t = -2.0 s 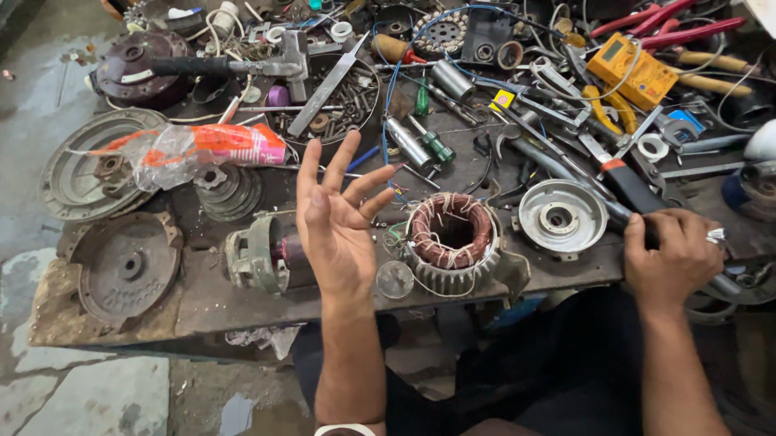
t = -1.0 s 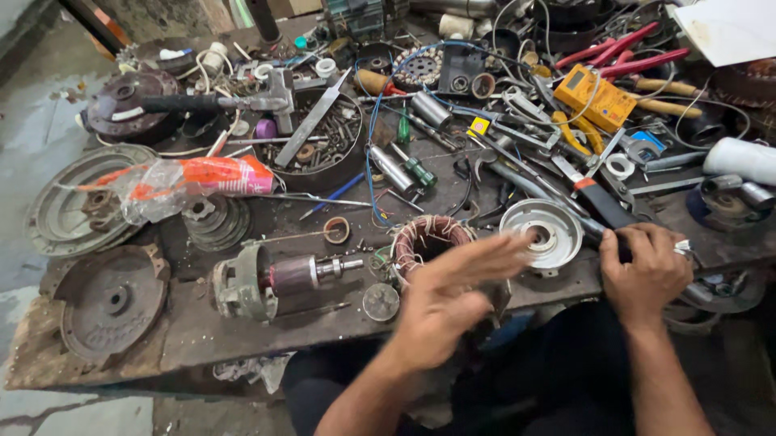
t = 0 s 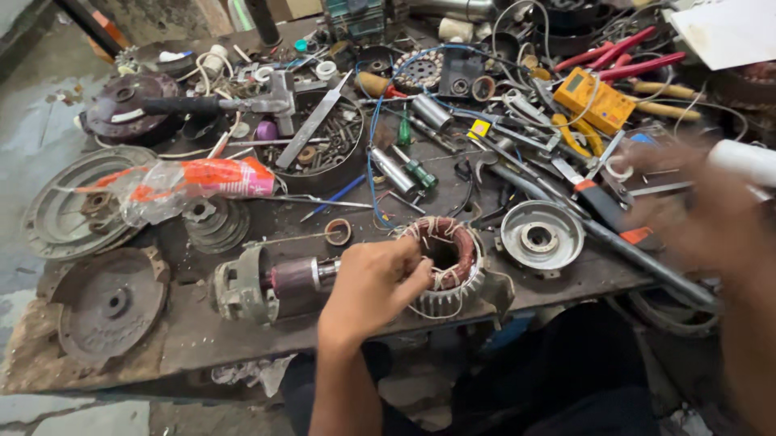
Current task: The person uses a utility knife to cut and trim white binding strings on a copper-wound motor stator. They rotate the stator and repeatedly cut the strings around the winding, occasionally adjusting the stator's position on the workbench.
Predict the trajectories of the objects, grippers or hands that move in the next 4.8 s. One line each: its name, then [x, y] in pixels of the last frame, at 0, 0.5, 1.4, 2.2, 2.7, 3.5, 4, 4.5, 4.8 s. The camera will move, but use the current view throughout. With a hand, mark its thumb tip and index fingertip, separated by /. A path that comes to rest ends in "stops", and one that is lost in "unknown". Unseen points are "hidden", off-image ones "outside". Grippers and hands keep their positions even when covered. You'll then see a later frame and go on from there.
orange and black utility knife: [597, 199] [597, 199] [597, 199] [605, 195] [666, 206] [497, 330] [475, 342] [476, 361] [483, 329]
left hand: [433, 263]/[412, 267] [456, 278]/[451, 269] [459, 270]/[458, 260] [450, 261]/[459, 249] [455, 269]/[448, 260] [448, 267]/[445, 259] [450, 268]/[448, 259] [447, 270]/[444, 262] [448, 271]/[442, 265]
right hand: [614, 243]/[624, 197] [508, 414]/[506, 397] [540, 287]/[542, 283] [596, 206]/[619, 186] [678, 225]/[656, 218] [502, 344]/[504, 287] [472, 358]/[477, 277] [471, 375]/[474, 290] [492, 340]/[496, 269]

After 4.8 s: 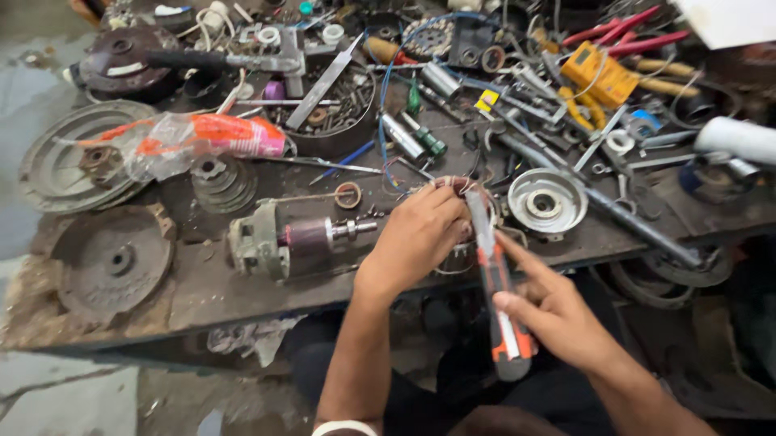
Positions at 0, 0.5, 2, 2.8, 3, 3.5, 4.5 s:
orange and black utility knife: [497, 283] [688, 183] [654, 195] [646, 155] [642, 157] [661, 184] [540, 286]
left hand: [466, 227]/[462, 220] [464, 229]/[460, 222] [488, 221]/[476, 213] [489, 228]/[481, 215] [486, 225]/[479, 218] [356, 182]/[361, 161] [457, 210]/[449, 206]
right hand: [505, 295]/[509, 229] [677, 209]/[696, 146] [666, 200]/[640, 206] [639, 172]/[658, 154] [638, 172]/[656, 156] [642, 202]/[657, 180] [550, 308]/[550, 266]

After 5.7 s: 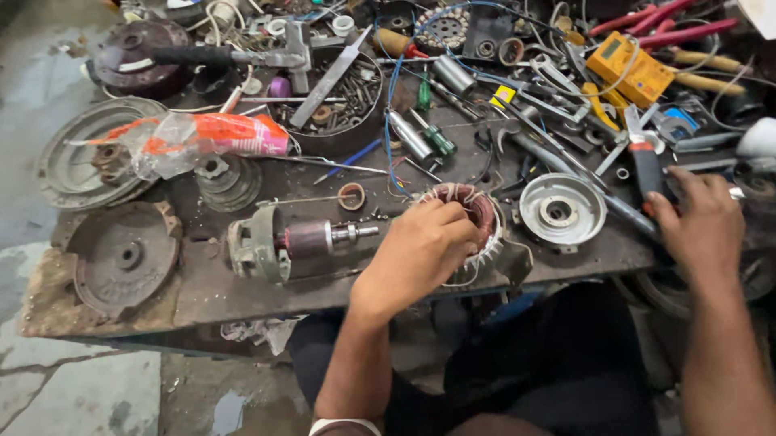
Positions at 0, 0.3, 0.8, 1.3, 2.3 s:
left hand: [470, 250]/[471, 240] [477, 247]/[476, 236] [491, 246]/[490, 232] [489, 248]/[488, 234] [493, 259]/[491, 241]
right hand: [650, 197]/[675, 178] [653, 181]/[681, 159] [583, 45]/outside [601, 53]/[632, 17] [755, 63]/[651, 87]

